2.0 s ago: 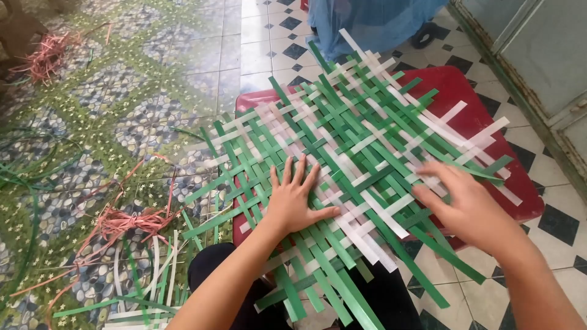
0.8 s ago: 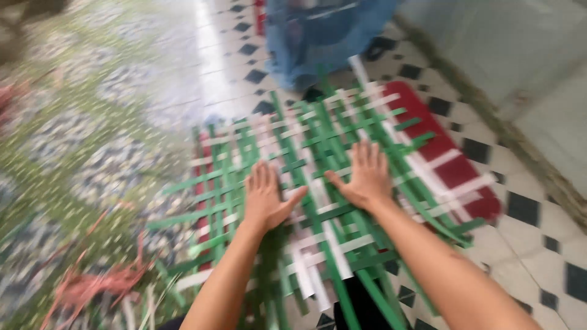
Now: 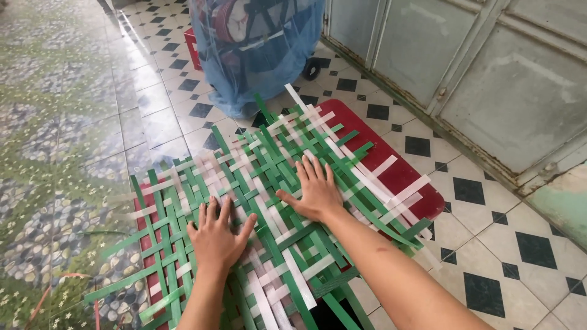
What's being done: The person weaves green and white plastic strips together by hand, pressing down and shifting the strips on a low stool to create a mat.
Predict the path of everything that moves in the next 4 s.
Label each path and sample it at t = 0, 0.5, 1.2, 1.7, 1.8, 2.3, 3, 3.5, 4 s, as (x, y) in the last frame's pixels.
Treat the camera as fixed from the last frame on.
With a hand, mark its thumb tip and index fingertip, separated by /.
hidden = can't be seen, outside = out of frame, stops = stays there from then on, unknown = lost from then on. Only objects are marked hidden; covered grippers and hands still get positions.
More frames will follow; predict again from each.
left hand: (256, 217)/(230, 199) (245, 210)/(202, 195) (157, 225)/(183, 253) (127, 235)/(147, 239) (113, 235)/(153, 243) (112, 255)/(161, 265) (128, 246)/(178, 228) (259, 244)/(239, 225) (252, 240)/(214, 229)
right hand: (273, 195)/(298, 165) (277, 191)/(303, 151) (311, 162)/(330, 187) (362, 137)/(346, 171) (365, 136)/(336, 167) (358, 149)/(347, 181) (337, 162)/(312, 174) (322, 176)/(327, 178) (299, 192)/(326, 169)

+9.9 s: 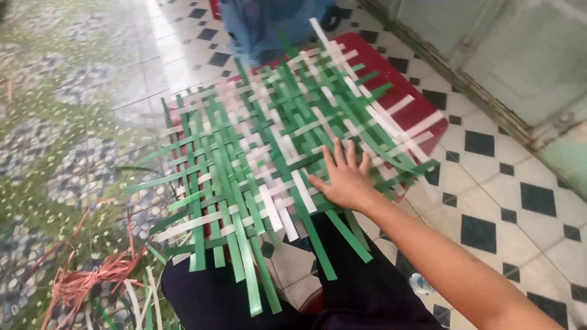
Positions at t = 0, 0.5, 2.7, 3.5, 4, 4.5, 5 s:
green and white woven mat: (275, 142) (292, 137) (294, 129) (292, 131) (288, 133) (289, 131) (284, 125)
white plastic strip: hidden hidden (531, 219) (503, 114) (470, 122) (474, 126) (490, 133)
right hand: (308, 177)/(325, 150) (327, 158)/(333, 147) (547, 140)/(511, 147) (517, 158)/(502, 152) (488, 160)/(477, 156) (489, 163)/(482, 158) (499, 161)/(487, 157)

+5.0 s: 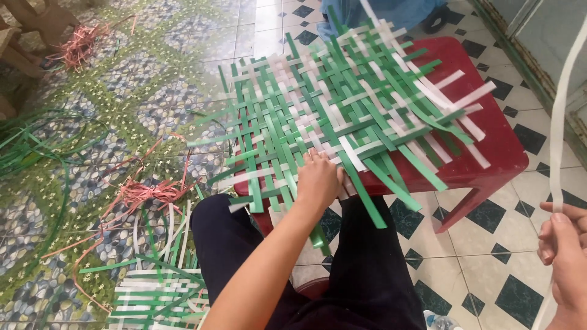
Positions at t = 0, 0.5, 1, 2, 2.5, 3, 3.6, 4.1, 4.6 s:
green and white woven mat: (332, 115) (335, 116) (335, 116) (319, 138) (294, 142) stops
white plastic strip: (557, 179) (583, 202) (537, 214) (526, 216) (517, 213) (432, 207) (428, 207) (465, 193) (561, 265)
green plastic strip: hidden hidden hidden hidden hidden (385, 155) (382, 151) (391, 141) (532, 121)
left hand: (342, 170)/(322, 152) (363, 174)/(368, 178) (332, 175)/(333, 150) (350, 189)/(344, 153) (345, 178)/(326, 149) stops
right hand: (558, 213)/(545, 205) (579, 210)/(560, 203) (511, 202)/(494, 208) (505, 194)/(495, 206) (482, 199)/(477, 203) (408, 213)/(409, 227) (397, 218)/(399, 230) (440, 212)/(427, 223) (567, 217)/(552, 229)

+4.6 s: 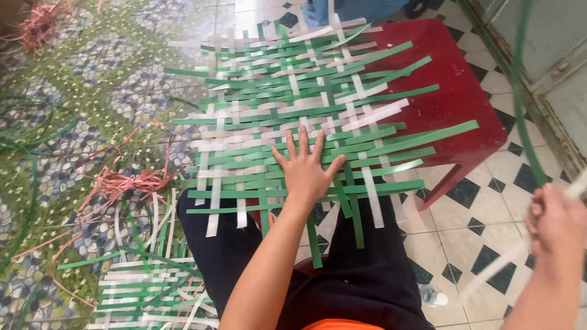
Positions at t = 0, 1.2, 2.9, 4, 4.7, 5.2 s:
white plastic strip: (541, 229) (505, 186) (549, 237) (532, 159) (400, 137) (558, 226)
green plastic strip: (520, 96) (446, 78) stops
left hand: (345, 158)/(323, 128) (346, 157)/(324, 127) (346, 155)/(323, 127) (370, 155)/(361, 142) (357, 57)/(371, 77) (537, 257)/(514, 269)
right hand: (547, 186)/(534, 197) (480, 175)/(465, 184) (573, 228)/outside (535, 182)/(519, 202) (446, 218)/(428, 236) (586, 200)/(541, 187)

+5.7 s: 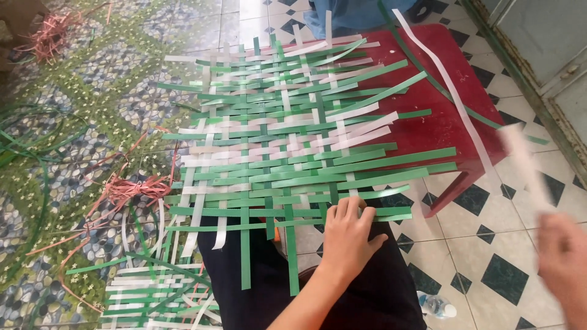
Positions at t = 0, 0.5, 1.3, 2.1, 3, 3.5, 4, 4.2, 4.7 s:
white plastic strip: (546, 211) (425, 235) (404, 252) (450, 238) (422, 245) (433, 251) (415, 250) (393, 251) (396, 253)
left hand: (384, 234)/(369, 217) (377, 217)/(370, 220) (376, 214)/(369, 213) (378, 213)/(370, 213) (378, 214)/(371, 214) (379, 216)/(373, 216) (379, 218)/(373, 215) (373, 223)/(373, 192) (376, 222)/(367, 187)
right hand: (525, 225)/(519, 234) (421, 240)/(429, 272) (403, 249)/(399, 281) (446, 229)/(441, 234) (422, 236)/(416, 235) (426, 231)/(419, 219) (405, 238)/(400, 233) (389, 244)/(387, 243) (392, 240)/(391, 238)

